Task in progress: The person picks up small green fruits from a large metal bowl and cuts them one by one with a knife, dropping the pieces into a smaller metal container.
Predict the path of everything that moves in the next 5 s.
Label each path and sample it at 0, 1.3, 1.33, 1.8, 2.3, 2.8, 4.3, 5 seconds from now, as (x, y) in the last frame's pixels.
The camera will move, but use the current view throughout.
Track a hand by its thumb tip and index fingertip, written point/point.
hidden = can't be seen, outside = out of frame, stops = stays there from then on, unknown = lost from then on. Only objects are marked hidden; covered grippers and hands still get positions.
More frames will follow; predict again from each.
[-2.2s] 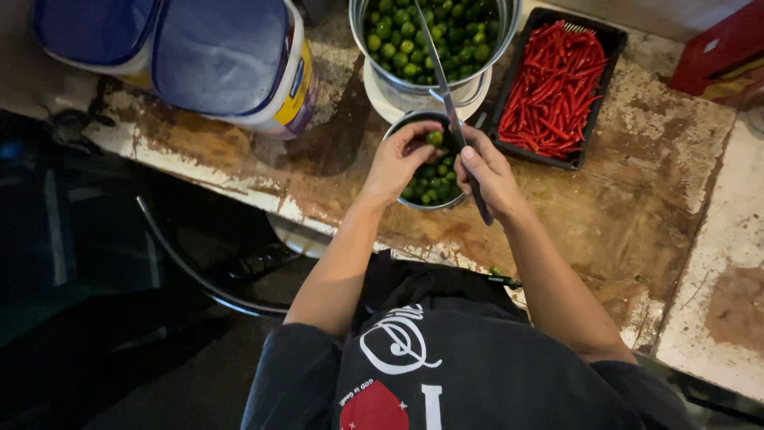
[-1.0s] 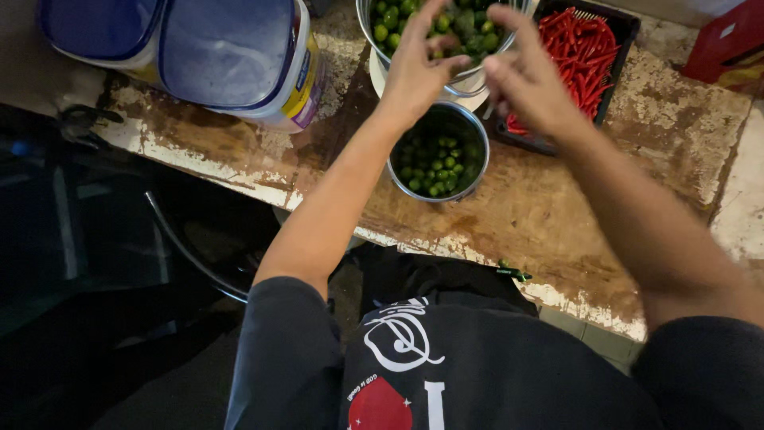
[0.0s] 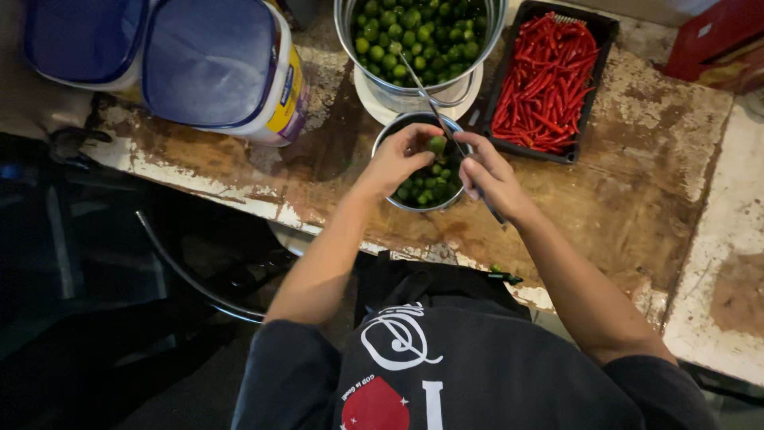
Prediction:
kitchen knife: (445, 129) (414, 141) (416, 139) (479, 86) (442, 84) (442, 103) (482, 83) (463, 97)
left hand: (434, 163)/(440, 143) (422, 146)/(427, 136) (424, 145)/(428, 134) (452, 95)/(442, 57) (441, 167)/(445, 167) (439, 132)/(442, 103) (426, 141)/(426, 141) (412, 166)/(410, 167)
right hand: (465, 161)/(457, 136) (450, 175)/(442, 134) (450, 172)/(442, 134) (482, 113)/(491, 70) (468, 136)/(465, 106) (465, 133)/(457, 100) (486, 107)/(505, 50) (470, 121)/(472, 89)

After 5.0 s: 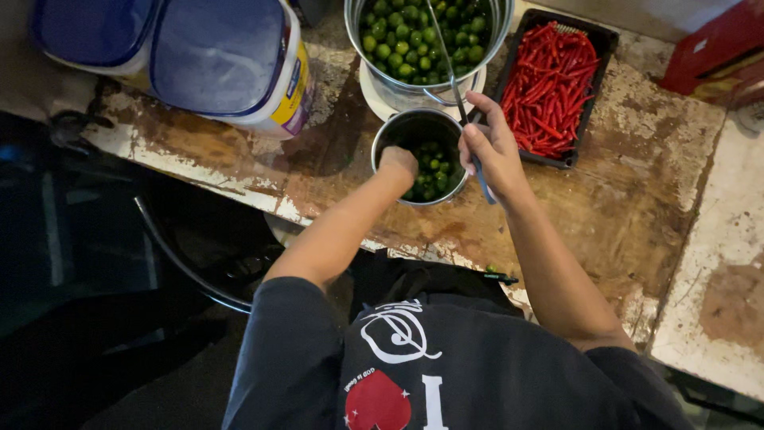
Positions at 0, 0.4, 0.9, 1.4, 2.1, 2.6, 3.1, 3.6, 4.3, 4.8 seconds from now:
kitchen knife: (460, 105) (452, 112) (406, 139) (413, 133) (453, 107) (450, 124) (428, 118) (418, 130) (468, 102) (438, 104)
left hand: (406, 171)/(405, 172) (432, 149)/(445, 129) (431, 152)/(425, 128) (430, 147)/(430, 135) (427, 122)/(430, 120) (424, 155)/(429, 148) (429, 143)/(433, 116) (428, 141)/(428, 130) (433, 99)/(426, 65) (418, 173)/(418, 174)
right hand: (467, 129)/(469, 98) (464, 142)/(460, 114) (438, 174)/(441, 121) (443, 165)/(441, 131) (465, 129)/(468, 117) (465, 150)/(448, 139) (450, 153)/(439, 129) (446, 166)/(443, 125) (472, 131)/(485, 88) (457, 147)/(460, 113)

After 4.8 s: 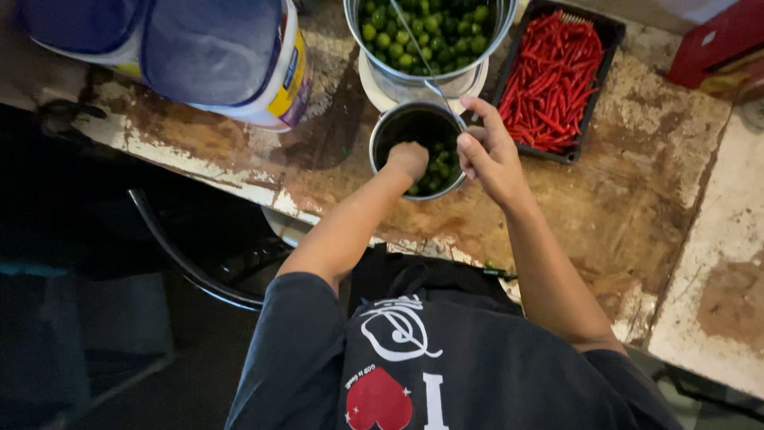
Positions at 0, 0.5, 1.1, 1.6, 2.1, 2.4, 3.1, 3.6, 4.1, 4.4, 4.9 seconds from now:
kitchen knife: (441, 93) (462, 94) (409, 142) (412, 146) (422, 110) (443, 91) (470, 99) (434, 126) (424, 127) (421, 139) (410, 141)
small green citrus fruit: hidden (432, 153) (431, 134) (432, 137) (435, 131) (450, 120) hidden hidden hidden hidden hidden
left hand: (418, 163)/(418, 164) (432, 166)/(434, 151) (428, 149)/(422, 124) (423, 149)/(422, 128) (433, 139)/(426, 125) (447, 126)/(441, 99) (434, 151)/(437, 144) (443, 140)/(444, 110) (438, 143)/(443, 117) (432, 145)/(431, 119) (433, 145)/(429, 126)
right hand: (459, 139)/(464, 102) (473, 133)/(471, 104) (443, 174)/(446, 125) (443, 179)/(442, 125) (446, 155)/(441, 123) (458, 132)/(456, 113) (480, 140)/(474, 111) (458, 154)/(458, 115) (455, 166)/(461, 116) (454, 179)/(454, 126) (446, 174)/(451, 121)

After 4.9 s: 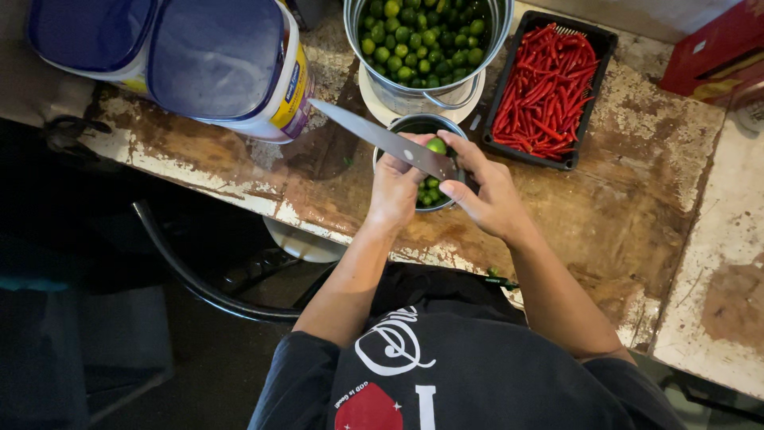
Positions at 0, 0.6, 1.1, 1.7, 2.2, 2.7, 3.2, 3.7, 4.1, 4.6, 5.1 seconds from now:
kitchen knife: (409, 153) (420, 145) (420, 135) (460, 107) (467, 105) (418, 139) (416, 137) (422, 131) (424, 120) (423, 121) (473, 100)
small green citrus fruit: hidden hidden hidden hidden (439, 164) (441, 140) (440, 140) (445, 138) (449, 132) (449, 130) (434, 64)
left hand: (433, 156)/(428, 138) (432, 158)/(429, 143) (433, 153)/(431, 143) (434, 172)/(436, 170) (437, 167)/(440, 159) (440, 152)/(436, 130) (431, 146)/(432, 135) (436, 145)/(439, 138) (438, 139)/(439, 130) (437, 132)/(438, 127) (444, 99)/(440, 84)
right hand: (445, 185)/(449, 134) (451, 184)/(448, 135) (446, 174)/(445, 137) (472, 144)/(480, 105) (476, 143)/(477, 111) (451, 169)/(454, 124) (447, 173)/(444, 133) (449, 167)/(449, 141) (449, 161)/(451, 139) (451, 156)/(451, 121) (470, 140)/(479, 94)

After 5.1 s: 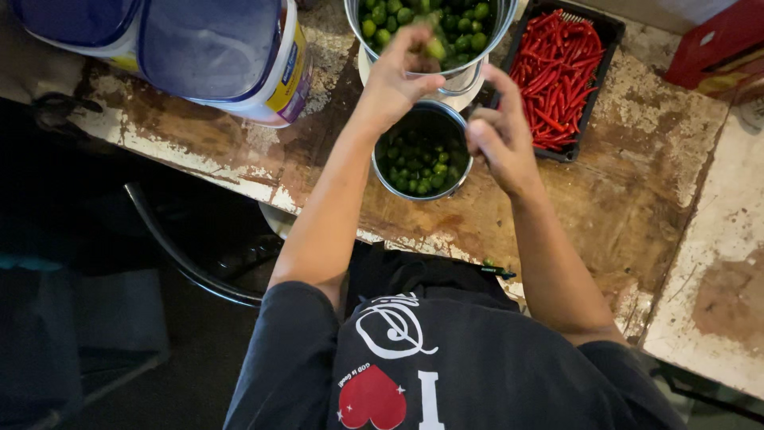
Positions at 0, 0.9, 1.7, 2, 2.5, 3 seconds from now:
kitchen knife: (474, 86) (491, 93) (425, 126) (429, 108) (434, 96) (478, 101)
left hand: (443, 86)/(440, 70) (452, 145)/(446, 123) (438, 138)/(434, 128) (449, 137)/(441, 126) (452, 129)/(445, 124) (427, 149)/(429, 148)
right hand: (470, 128)/(480, 80) (495, 120)/(481, 100) (455, 162)/(448, 120) (458, 153)/(451, 123) (461, 145)/(458, 120) (484, 131)/(487, 94)

